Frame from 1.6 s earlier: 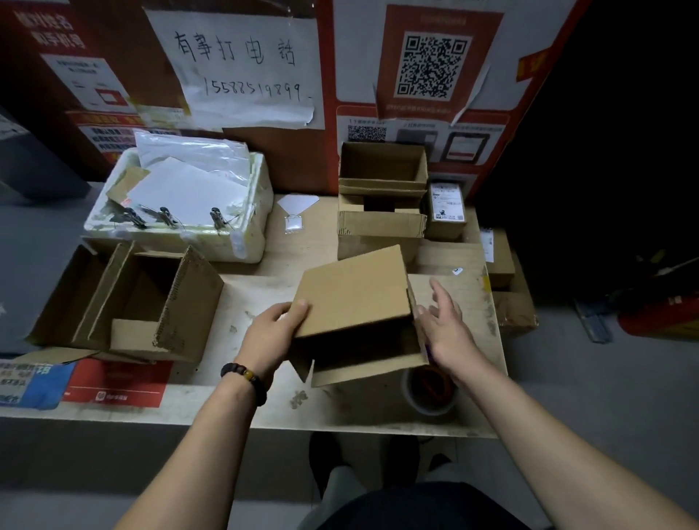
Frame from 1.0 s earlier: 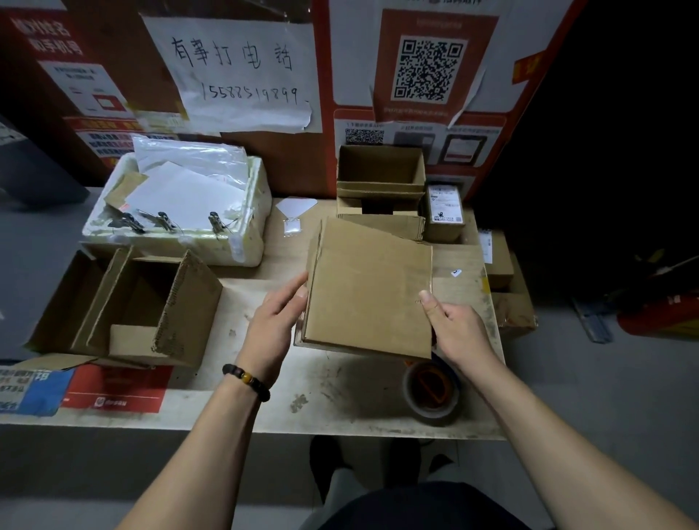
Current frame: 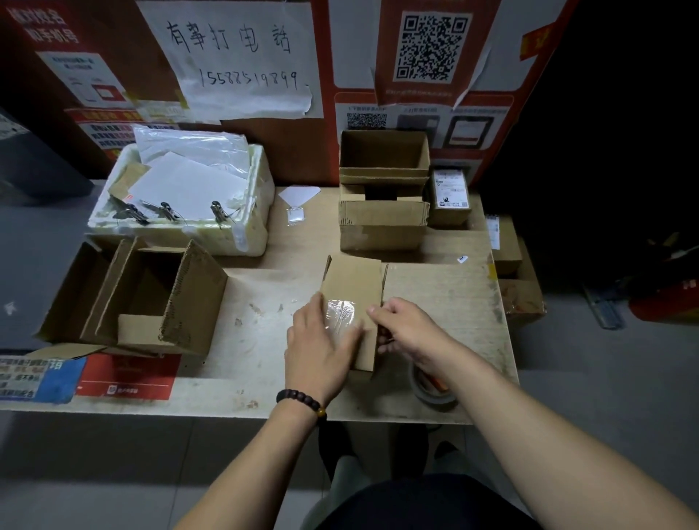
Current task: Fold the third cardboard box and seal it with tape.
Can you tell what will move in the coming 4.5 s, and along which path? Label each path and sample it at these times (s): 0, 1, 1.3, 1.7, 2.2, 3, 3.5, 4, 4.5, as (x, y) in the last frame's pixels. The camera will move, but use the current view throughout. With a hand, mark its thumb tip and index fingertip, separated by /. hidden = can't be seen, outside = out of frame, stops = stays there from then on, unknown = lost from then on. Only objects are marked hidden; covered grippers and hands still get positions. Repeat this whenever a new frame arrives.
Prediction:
blue and orange tape dispenser: (433, 380) (433, 380) (433, 380) (433, 380) (433, 380) (435, 371) (443, 336) (433, 335) (434, 331)
left hand: (360, 321)/(323, 295) (341, 316)/(334, 304) (344, 316)/(335, 305) (343, 316)/(331, 304) (345, 317)/(334, 308) (346, 319)/(329, 310) (382, 291)/(387, 319) (369, 303)/(371, 315) (376, 298)/(374, 307)
right hand: (366, 307)/(378, 320) (378, 303)/(380, 315) (377, 292)/(395, 307) (372, 309)/(394, 331) (370, 333)/(390, 356) (440, 364)/(448, 349) (452, 348)/(433, 289) (449, 343)/(429, 289) (452, 330)/(431, 289)

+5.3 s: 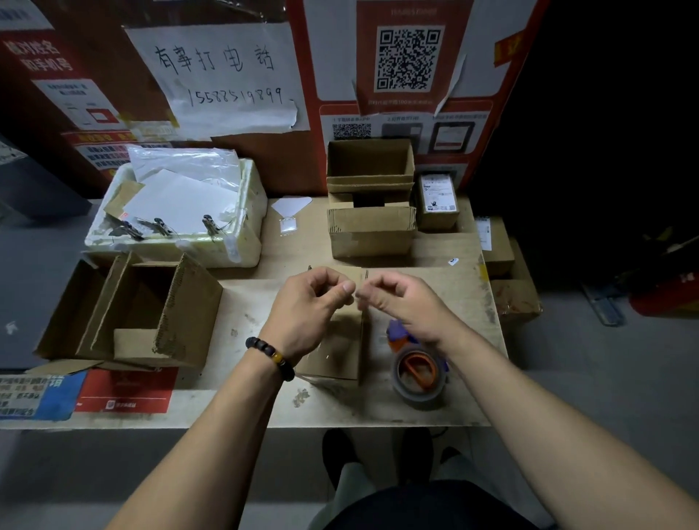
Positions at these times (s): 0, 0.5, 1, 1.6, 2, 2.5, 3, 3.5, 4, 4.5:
blue and orange tape dispenser: (416, 366) (416, 366) (416, 366) (416, 366) (416, 366) (416, 366) (416, 366) (410, 363) (422, 329) (415, 322)
left hand: (351, 285)/(350, 293) (351, 289)/(341, 298) (351, 294)/(299, 289) (344, 291)/(312, 296) (339, 290)/(309, 298) (338, 294)/(315, 302) (331, 296)/(317, 299) (335, 295)/(316, 297) (368, 292)/(350, 288) (374, 299)/(375, 309)
right hand: (362, 290)/(360, 297) (375, 298)/(385, 296) (372, 304)/(385, 299) (373, 305)/(376, 312) (362, 320)/(354, 305) (357, 286)/(366, 311) (355, 311)/(362, 330) (425, 366)/(429, 344) (437, 341)/(435, 284) (444, 341)/(426, 285)

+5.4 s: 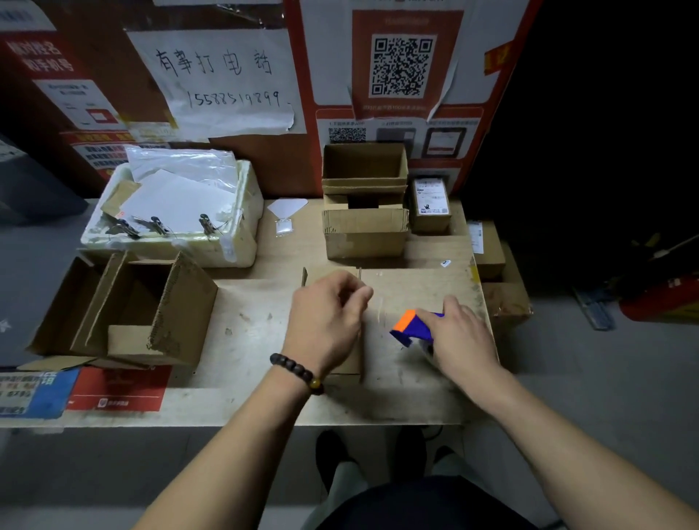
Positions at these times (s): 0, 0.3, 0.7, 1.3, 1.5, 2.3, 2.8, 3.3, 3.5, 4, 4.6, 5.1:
blue and orange tape dispenser: (419, 332) (412, 365) (397, 358) (397, 358) (397, 358) (397, 358) (397, 358) (397, 358) (397, 358) (406, 361) (400, 303) (418, 316)
left hand: (367, 286)/(366, 297) (357, 286)/(357, 297) (344, 294)/(344, 303) (353, 311)/(336, 318) (354, 313)/(331, 319) (336, 307)/(312, 311) (332, 310)/(311, 311) (355, 319)/(322, 309) (353, 320)/(321, 307) (350, 320)/(321, 307) (368, 282)/(376, 301) (339, 293)/(344, 303)
right hand: (429, 336)/(416, 301) (419, 367)/(415, 340) (366, 294)/(357, 303) (376, 321)/(381, 325) (371, 321)/(374, 330) (365, 302)/(366, 322) (338, 334)/(360, 348) (354, 313)/(362, 334) (354, 304)/(368, 319) (421, 363)/(426, 346) (401, 335)/(410, 271) (440, 328)/(422, 278)

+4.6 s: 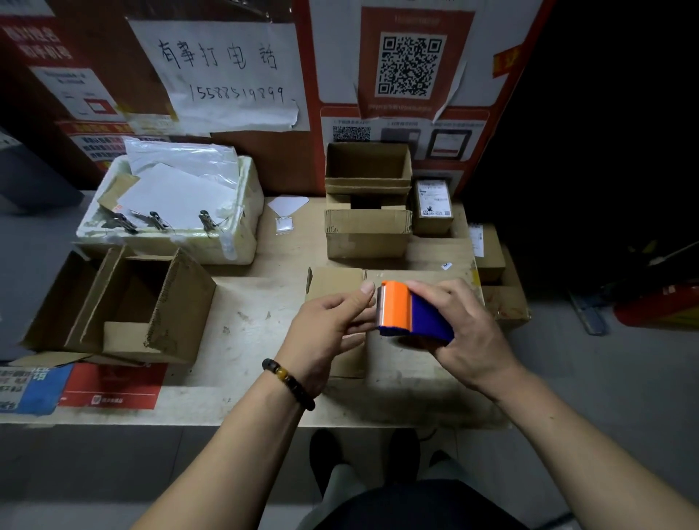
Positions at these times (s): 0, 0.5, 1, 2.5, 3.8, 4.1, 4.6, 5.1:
blue and orange tape dispenser: (415, 315) (428, 322) (416, 351) (416, 370) stops
left hand: (373, 286)/(380, 305) (342, 296)/(348, 306) (367, 299)/(371, 309) (346, 336)/(331, 348) (335, 324)/(317, 335) (332, 325)/(315, 336) (332, 328)/(313, 337) (360, 339)/(322, 335)
right hand: (404, 340)/(415, 275) (443, 332)/(427, 283) (415, 342)/(407, 314) (371, 341)/(385, 331) (362, 334)/(366, 332) (361, 345)/(357, 346) (353, 337)/(374, 370) (356, 325)/(354, 356)

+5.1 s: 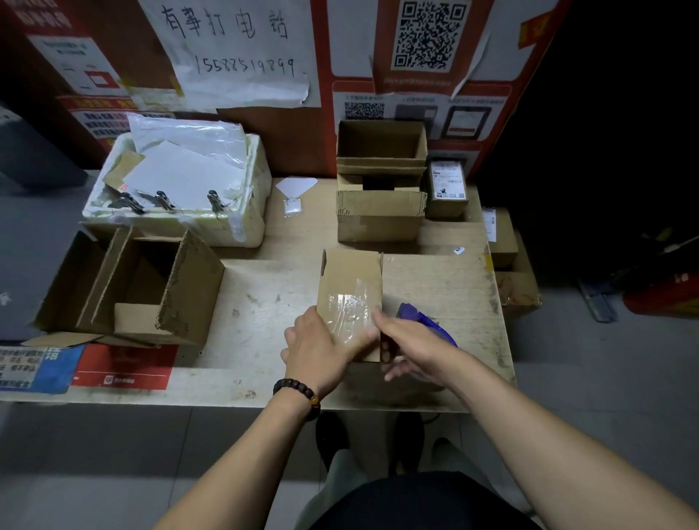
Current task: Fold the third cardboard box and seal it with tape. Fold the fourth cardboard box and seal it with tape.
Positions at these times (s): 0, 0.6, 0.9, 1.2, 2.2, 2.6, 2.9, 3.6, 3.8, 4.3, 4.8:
plain brown cardboard box: (351, 306) (352, 274) (365, 288) (349, 295) (338, 273) (371, 243) (366, 257) (386, 239) stops
left hand: (375, 323)/(335, 319) (317, 297)/(315, 270) (320, 301)/(324, 306) (300, 295)/(292, 337) (308, 315)/(312, 307) (373, 312)/(373, 273) (348, 308)/(326, 276) (345, 285)/(338, 258) (342, 281)/(336, 254) (339, 288)/(325, 260) (264, 379)/(268, 370)
right hand: (371, 309)/(368, 340) (394, 285)/(389, 292) (406, 288)/(400, 299) (398, 292)/(395, 286) (351, 328)/(354, 289) (418, 295)/(412, 278) (403, 295)/(409, 284) (425, 269)/(423, 265) (424, 270)/(419, 265) (430, 281)/(431, 275) (321, 335)/(315, 336)

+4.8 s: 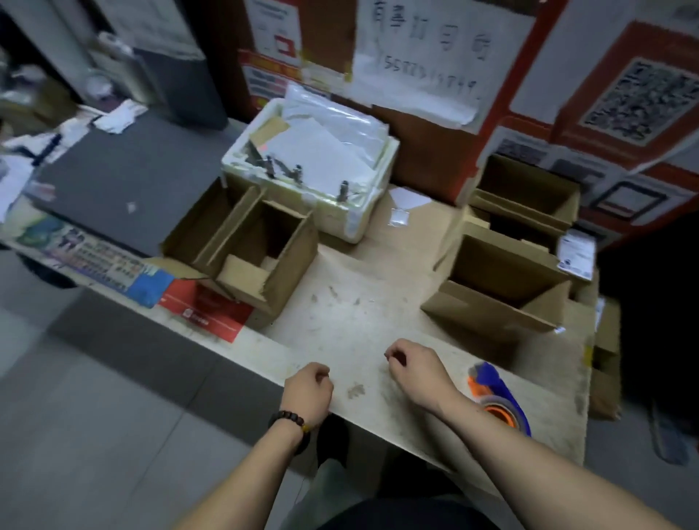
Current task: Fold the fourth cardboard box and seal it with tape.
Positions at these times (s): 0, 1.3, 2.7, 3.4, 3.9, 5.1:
cardboard box with torn patches: (262, 254) (270, 255) (351, 321) (352, 322) (351, 321) (347, 313)
left hand: (324, 380)/(328, 371) (258, 315)/(242, 300) (320, 295)/(309, 314) (320, 294)/(313, 306) (319, 294)/(312, 308) (311, 292)/(308, 298)
right hand: (393, 361)/(385, 358) (307, 256)/(313, 227) (393, 320)/(408, 339) (392, 325)/(380, 348) (393, 326)/(396, 350) (380, 334)/(379, 357)

